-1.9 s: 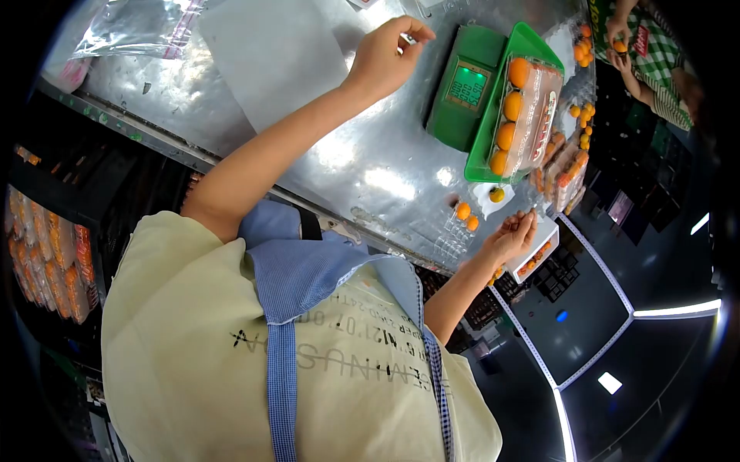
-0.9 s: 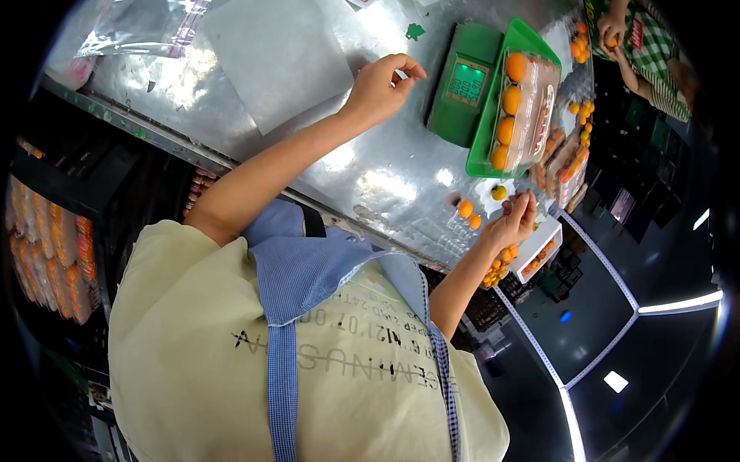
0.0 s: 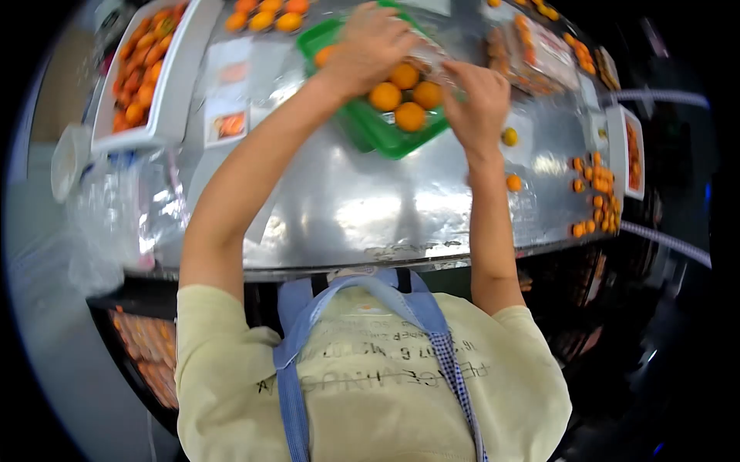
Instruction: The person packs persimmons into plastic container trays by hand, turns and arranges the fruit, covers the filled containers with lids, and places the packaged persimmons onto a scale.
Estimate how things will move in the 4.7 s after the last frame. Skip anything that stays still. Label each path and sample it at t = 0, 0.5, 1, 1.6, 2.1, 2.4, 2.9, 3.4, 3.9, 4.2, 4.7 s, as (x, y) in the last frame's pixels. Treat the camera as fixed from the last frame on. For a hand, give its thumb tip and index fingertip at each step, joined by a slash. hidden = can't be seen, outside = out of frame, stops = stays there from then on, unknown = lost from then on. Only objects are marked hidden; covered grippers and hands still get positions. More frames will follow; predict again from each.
labelled clear clamshell of persimmons: (393, 79) (407, 74) (417, 79) stops
labelled clear clamshell of persimmons: hidden hidden hidden hidden hidden hidden (629, 236) (594, 204) (618, 219) (640, 247) (629, 266)
left hand: (392, 52)/(419, 36) (372, 77)/(403, 58) (377, 164)/(382, 151) (501, 255)/(504, 250) (567, 244)/(570, 243) (597, 257)/(602, 253) (611, 241)/(620, 239) (609, 238)/(610, 235) (610, 238)/(610, 235) (612, 240)/(615, 238) (616, 251)/(611, 245)
right hand: (441, 81)/(446, 64) (491, 208)/(495, 200) (494, 247)/(496, 242) (541, 266)/(541, 263) (515, 298)/(514, 296) (497, 323)/(494, 321) (608, 255)/(609, 253) (587, 200)/(583, 200) (612, 211)/(609, 211) (628, 246)/(627, 245) (606, 282)/(606, 270)

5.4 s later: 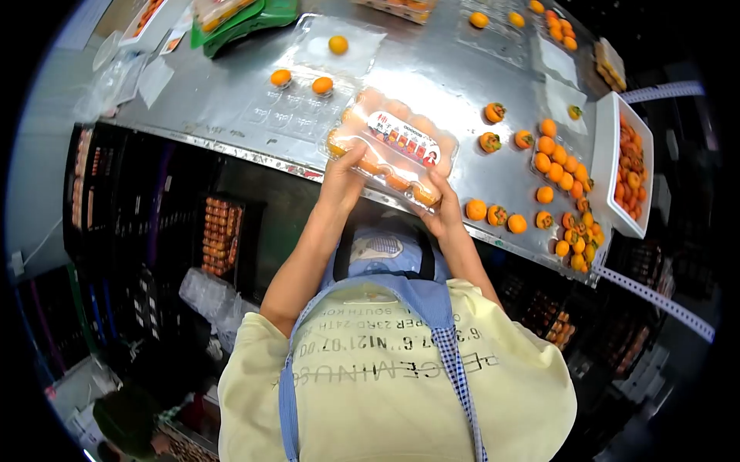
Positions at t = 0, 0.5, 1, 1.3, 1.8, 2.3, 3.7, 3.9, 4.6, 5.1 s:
labelled clear clamshell of persimmons: (393, 148) (403, 105) (394, 110) (325, 99) (303, 108) (374, 107) (395, 114) (401, 121) (405, 122) (416, 122)
left hand: (362, 145)/(363, 129) (353, 131)/(364, 105) (343, 64)/(384, 76) (370, 53)/(372, 65) (320, 34)/(321, 45) (321, 80)/(350, 85) (342, 143)/(344, 134) (349, 142)/(351, 140) (351, 148)/(351, 143) (353, 143)/(358, 146)
right hand: (431, 172)/(416, 165) (421, 166)/(420, 142) (380, 181)/(405, 162) (358, 174)/(364, 160) (356, 165)/(387, 133) (388, 174)/(403, 161) (405, 165)/(421, 132) (364, 171)/(355, 143) (355, 148)/(351, 133) (355, 143)/(352, 134)

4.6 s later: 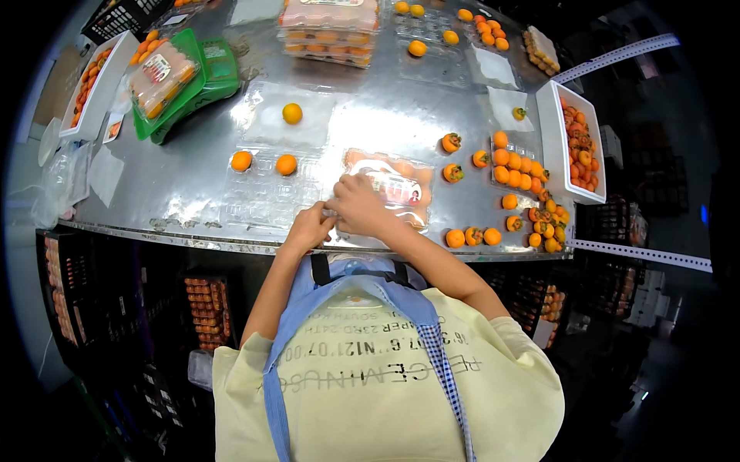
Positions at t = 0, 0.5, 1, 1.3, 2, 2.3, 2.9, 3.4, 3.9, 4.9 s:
thin white foam sheet: hidden hidden hidden hidden hidden hidden (386, 180) (383, 187) (386, 193) (379, 120)
left hand: (334, 220)/(331, 212) (332, 212)/(337, 212) (337, 208)/(341, 211) (335, 207)/(339, 206) (336, 204)/(333, 209) (333, 204)/(334, 209) (339, 206)/(337, 210) (333, 212)/(332, 218) (361, 178)/(357, 162) (359, 125)/(343, 109)
right hand: (339, 220)/(331, 207) (336, 214)/(331, 205) (341, 212)/(337, 201) (336, 215)/(332, 203) (330, 215)/(328, 198) (349, 206)/(340, 170) (423, 222)/(426, 195) (458, 173)/(458, 160) (430, 113)/(441, 103) (386, 100)/(387, 93)

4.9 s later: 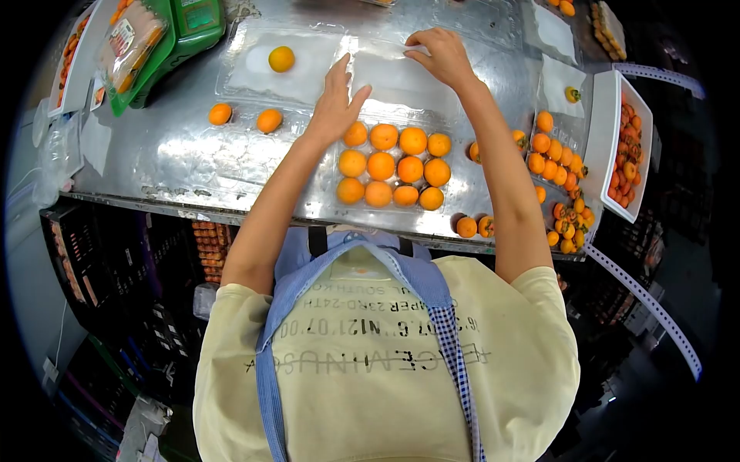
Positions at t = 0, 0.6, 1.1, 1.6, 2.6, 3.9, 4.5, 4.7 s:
yellow-green persimmon: (281, 59) (279, 59) (275, 60) (407, 76) stops
orange persimmon with green calyx: (475, 151) (475, 151) (475, 151) (475, 151) (481, 153) (298, 57) stops
left hand: (368, 88)/(351, 63) (371, 108)/(370, 87) (375, 116)/(368, 81) (377, 109)/(369, 85) (304, 96)/(290, 72) (222, 145)/(218, 131) (199, 145)/(202, 137) (176, 150)/(180, 139)
right hand: (409, 53)/(412, 45) (280, 71)/(273, 46) (267, 76)/(267, 48) (394, 85)/(406, 65) (472, 160)/(490, 141) (457, 126)/(462, 117) (386, 101)/(387, 91) (250, 95)/(252, 80)

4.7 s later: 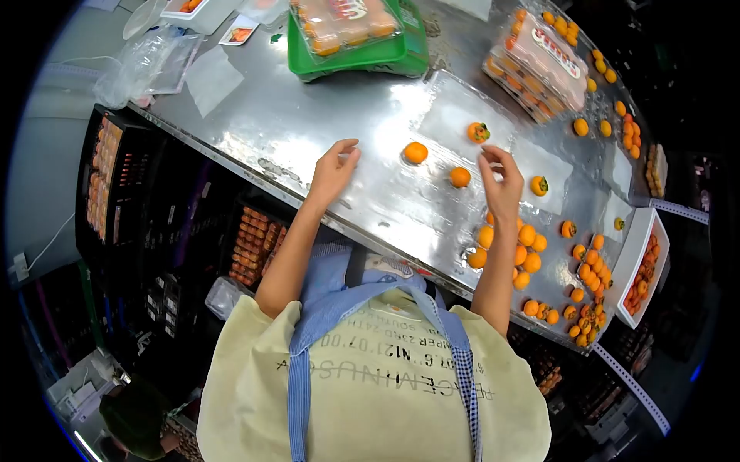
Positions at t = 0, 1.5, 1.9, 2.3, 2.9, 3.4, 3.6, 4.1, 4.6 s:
orange persimmon: hidden (312, 14) (302, 2) (274, 14) (445, 226) stops
left hand: (357, 152)/(356, 142) outside outside outside outside outside stops
right hand: (481, 159)/(486, 148) (298, 15)/outside (305, 12)/(310, 9) (275, 21)/(287, 2) (440, 229)/(465, 221) (447, 235)/(466, 232) (479, 249)/(495, 251) (483, 234)/(502, 241) (514, 274)/(524, 281)

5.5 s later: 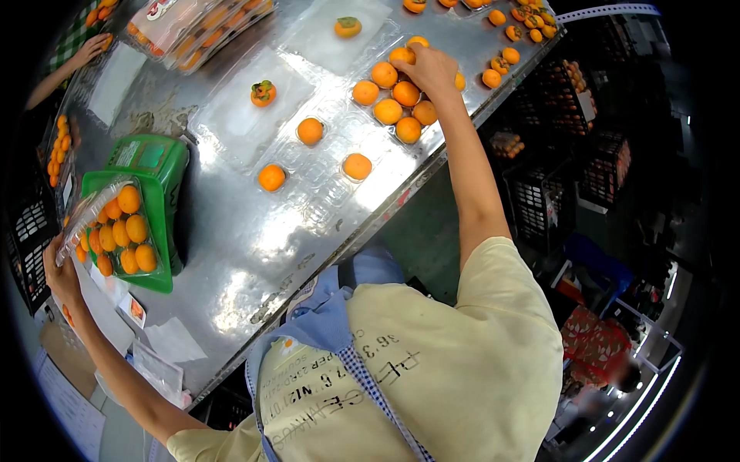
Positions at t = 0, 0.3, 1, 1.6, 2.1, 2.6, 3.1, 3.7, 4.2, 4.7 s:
labelled clear clamshell of persimmons: (118, 231) (119, 233) (119, 233) (117, 240) (110, 264) (112, 265) (118, 289) (119, 292) (119, 292) (117, 282)
orange persimmon: (401, 58) (402, 59) (392, 88) (317, 134) (111, 275) (118, 260) hidden hidden hidden hidden
left hand: (61, 252)/(57, 236) (62, 252)/(58, 237) (62, 246)/(56, 233) (70, 244)/(62, 233) (63, 238)/(61, 241) (67, 245)/(69, 247) (115, 292)/(100, 281) (145, 323)/(144, 317) (131, 303)/(116, 306) (107, 274)/(102, 274)
right hand: (398, 64)/(415, 57) (399, 63)/(411, 47) (420, 85)/(381, 71) (334, 128)/(288, 133) (116, 296)/(97, 275) (123, 278)/(104, 264) (203, 321)/(194, 328) (228, 328)/(225, 335) (216, 327)/(212, 333) (215, 317)/(209, 325)

